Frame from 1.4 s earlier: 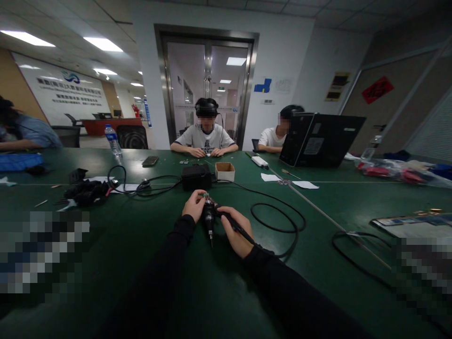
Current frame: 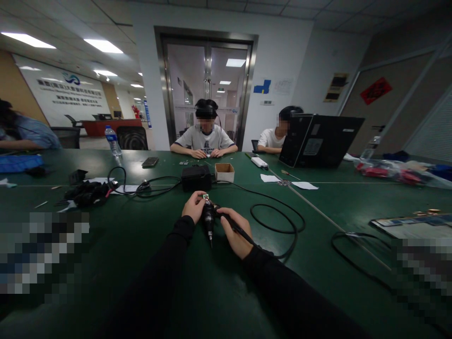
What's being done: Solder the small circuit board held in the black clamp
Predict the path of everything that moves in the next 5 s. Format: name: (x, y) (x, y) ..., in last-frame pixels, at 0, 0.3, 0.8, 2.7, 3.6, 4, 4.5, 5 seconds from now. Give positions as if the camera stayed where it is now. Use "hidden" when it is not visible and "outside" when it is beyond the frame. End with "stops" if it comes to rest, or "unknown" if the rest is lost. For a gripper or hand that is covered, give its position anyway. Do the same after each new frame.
black electric screwdriver with circuit board: hidden hidden hidden hidden hidden (184, 236) (210, 216) (209, 215)

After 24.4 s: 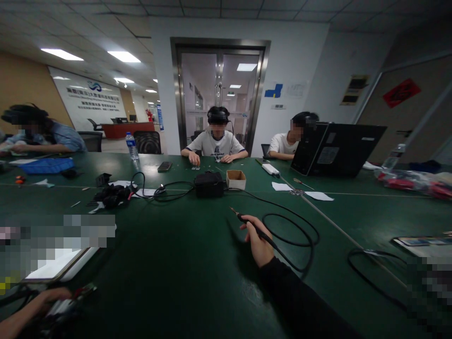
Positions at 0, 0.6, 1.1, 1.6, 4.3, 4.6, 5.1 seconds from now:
black electric screwdriver with circuit board: hidden hidden (152, 262) (222, 226) (226, 240) (224, 229) (224, 229)

